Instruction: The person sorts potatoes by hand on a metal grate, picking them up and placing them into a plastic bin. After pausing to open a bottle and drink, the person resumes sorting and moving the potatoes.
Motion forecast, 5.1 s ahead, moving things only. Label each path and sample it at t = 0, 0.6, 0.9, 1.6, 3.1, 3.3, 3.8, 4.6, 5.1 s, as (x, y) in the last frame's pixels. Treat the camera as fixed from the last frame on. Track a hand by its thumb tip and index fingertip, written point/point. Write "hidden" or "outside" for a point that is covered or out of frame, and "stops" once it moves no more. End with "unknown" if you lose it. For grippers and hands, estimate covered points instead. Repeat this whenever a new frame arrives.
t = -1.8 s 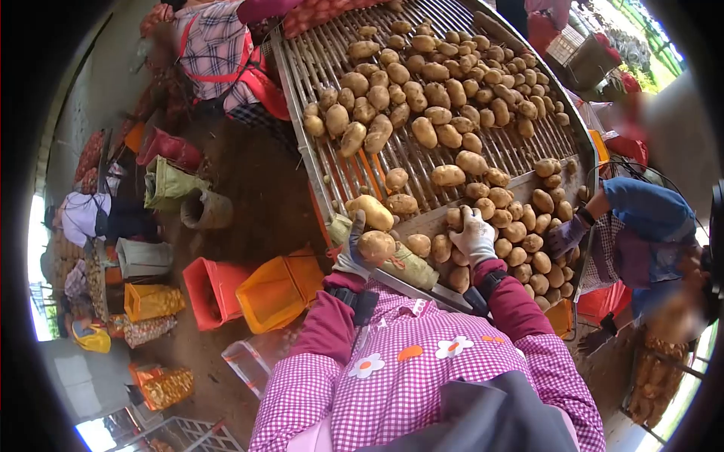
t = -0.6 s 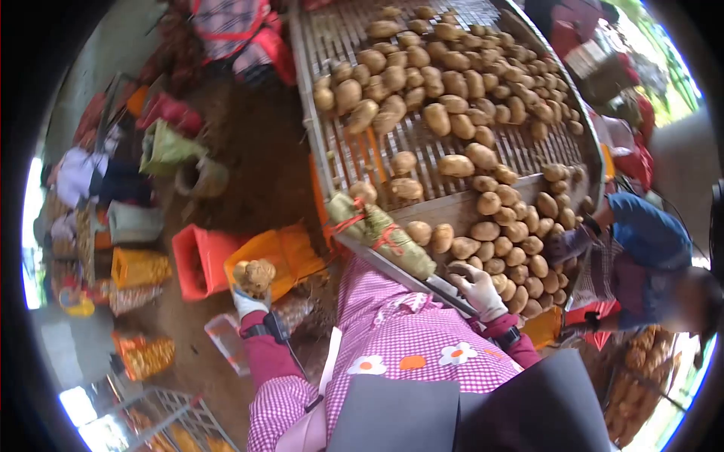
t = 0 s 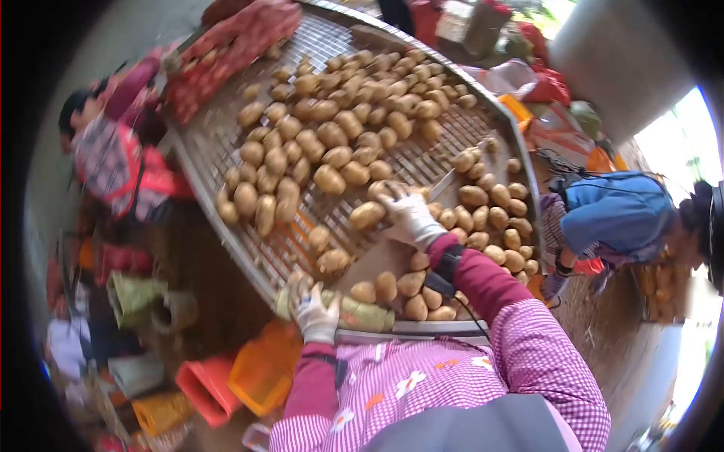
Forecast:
pair of oblong potatoes: hidden hidden (357, 256) (416, 290) (306, 381) (264, 392) hidden hidden hidden
left hand: (338, 296)/(321, 286) (336, 294)/(319, 287) (350, 292)/(331, 277) (427, 293)/(413, 274) (280, 381)/(299, 357) (248, 396)/(253, 382) (279, 286)/(259, 283) (294, 282)/(276, 285) (293, 280)/(274, 284)
right hand: (383, 233)/(377, 193) (377, 251)/(366, 224) (369, 278)/(364, 243) (435, 326)/(437, 288) (422, 315)/(418, 277) (422, 316)/(422, 278) (399, 333)/(397, 298) (469, 278)/(492, 252) (446, 307)/(460, 278)

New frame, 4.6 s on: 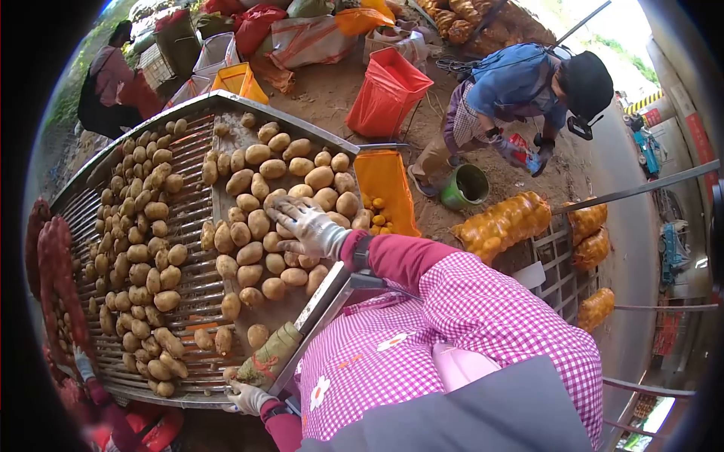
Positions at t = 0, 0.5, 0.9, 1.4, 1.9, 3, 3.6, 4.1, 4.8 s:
clear plastic bottle with red and blue label: (520, 155) (520, 155) (520, 155) (520, 155) (520, 155) (520, 155) (520, 155) (520, 155) (273, 274)
red bottle cap: hidden (497, 126) (497, 126) (497, 126) (497, 126) (497, 126) (497, 126) (497, 126) (228, 303)
left hand: (227, 380)/(228, 392) (227, 379)/(228, 393) (227, 379)/(228, 392) (227, 381)/(228, 395) (227, 378)/(227, 392) (227, 374)/(227, 387) (230, 380)/(230, 391) (231, 355)/(207, 374) (277, 281)/(250, 283)
right hand: (281, 246)/(272, 209) (298, 282)/(283, 251) (338, 266)/(328, 236) (334, 263)/(326, 239) (335, 260)/(328, 240) (335, 259)/(328, 239) (334, 259)/(328, 240) (329, 266)/(319, 257) (330, 282)/(312, 281)

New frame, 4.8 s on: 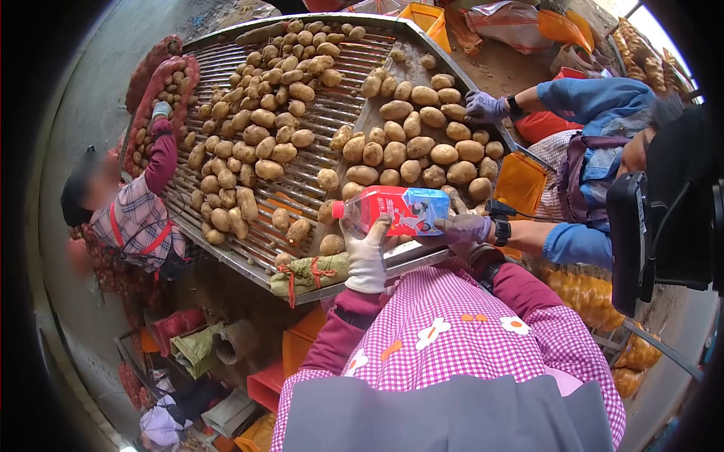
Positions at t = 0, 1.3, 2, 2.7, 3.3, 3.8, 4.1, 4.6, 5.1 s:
clear plastic bottle with red and blue label: (396, 211) (383, 219) (411, 180) (399, 185) (408, 169) (408, 179) (412, 181) (394, 234) (393, 239)
red bottle cap: (337, 209) (347, 161) (399, 105) (388, 116) (394, 91) (386, 142) (386, 154) hidden hidden
left hand: (388, 216)/(361, 201) (334, 215)/(331, 204) (409, 237)/(347, 194) (412, 251)/(381, 206) (314, 263)/(295, 259) (305, 244)/(284, 239) (321, 212)/(287, 198) (336, 229)/(340, 227) (334, 233)/(333, 233)
right hand: (427, 245)/(413, 233) (414, 246)/(393, 224) (439, 211)/(418, 189) (418, 219)/(403, 202) (416, 214)/(402, 169) (405, 215)/(420, 150) (409, 216)/(430, 150) (437, 232)/(422, 192) (437, 219)/(412, 225)

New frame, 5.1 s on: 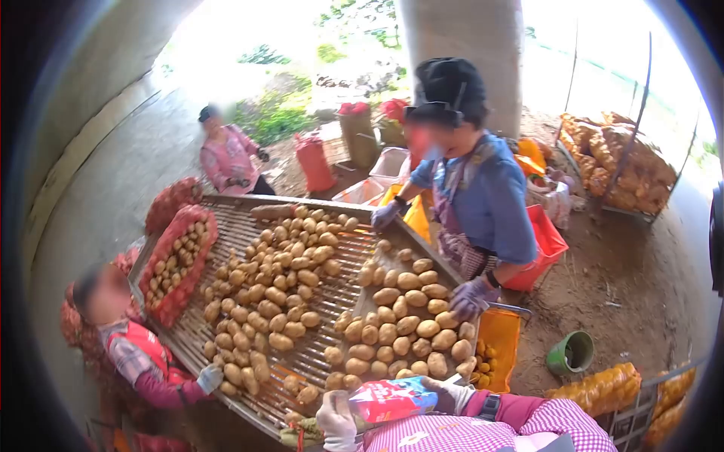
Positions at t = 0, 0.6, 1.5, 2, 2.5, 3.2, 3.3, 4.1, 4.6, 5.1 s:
clear plastic bottle with red and blue label: (391, 399) (394, 417) (384, 416) (389, 410) (382, 402) (389, 407) (388, 411) (396, 394) (393, 395) (384, 402)
red bottle cap: hidden hidden hidden hidden (333, 403) (339, 413) (342, 415) (314, 403) (318, 412) (320, 413)
left hand: (344, 393)/(343, 393) (358, 418)/(348, 414) (333, 405)/(339, 399) (339, 405)/(345, 408) (330, 405)/(331, 394) (344, 422)/(338, 404) (346, 424)/(341, 406) (299, 403)/(320, 392) (298, 411)/(329, 404) (302, 412)/(327, 406)
right hand: (423, 377)/(405, 385) (425, 386)/(400, 403) (411, 416)/(400, 391) (417, 418)/(405, 390) (419, 406)/(404, 377) (411, 414)/(403, 382) (410, 420)/(401, 391) (417, 413)/(410, 377) (412, 413)/(407, 378) (406, 416)/(396, 384)

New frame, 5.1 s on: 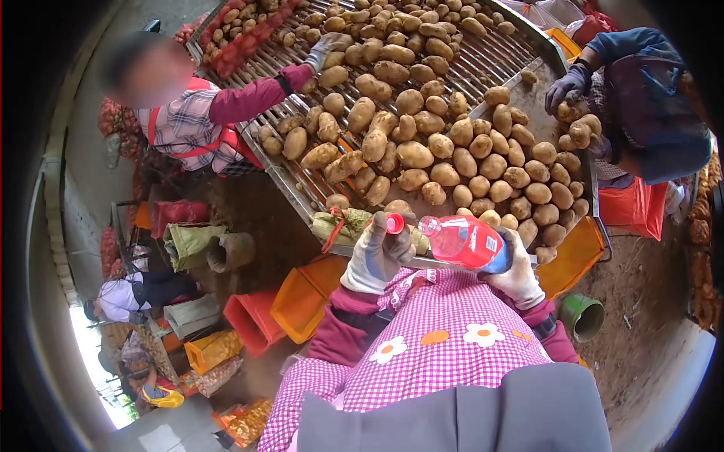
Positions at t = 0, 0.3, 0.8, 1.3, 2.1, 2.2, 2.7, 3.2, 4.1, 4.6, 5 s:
clear plastic bottle with red and blue label: (467, 243) (467, 241) (477, 240) (475, 242) (475, 240) (475, 240) (474, 240) (471, 238) (460, 207) stops
red bottle cap: (394, 224) (394, 225) (403, 242) stops
left hand: (372, 215)/(406, 216) (373, 215)/(405, 215) (383, 231)/(410, 237) (389, 242)/(413, 240) (393, 244)/(406, 246) stops

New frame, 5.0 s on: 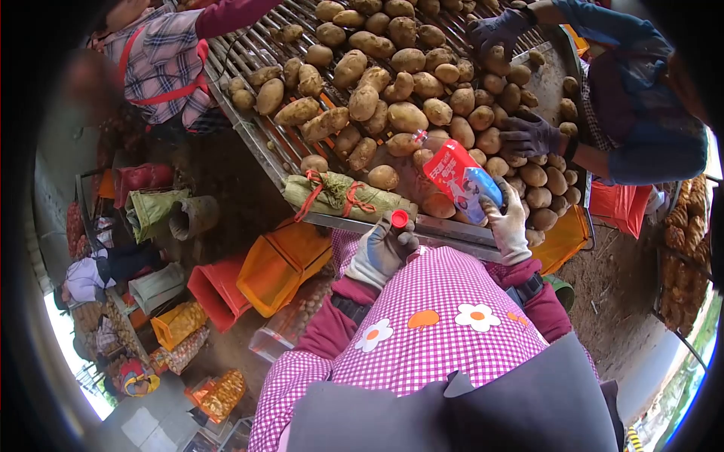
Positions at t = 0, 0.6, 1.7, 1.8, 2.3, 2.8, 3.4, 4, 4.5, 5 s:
red bottle cap: (398, 218) (400, 218) (416, 221) (416, 222) (414, 225) (411, 223) (406, 223) (404, 224) stops
left hand: (381, 217)/(396, 216) (383, 216)/(396, 215) (403, 230)/(411, 210) (402, 227)/(410, 210) (392, 225)/(410, 213) (393, 225)/(406, 210) (391, 226)/(405, 209) (389, 227)/(400, 212) (385, 224)/(398, 213) (381, 224)/(395, 212)
right hand: (481, 198)/(497, 178) (481, 197)/(497, 178) (434, 231)/(433, 212) (434, 232)/(432, 213) (439, 227)/(438, 207) (481, 196)/(505, 166) (472, 196)/(495, 173) stops

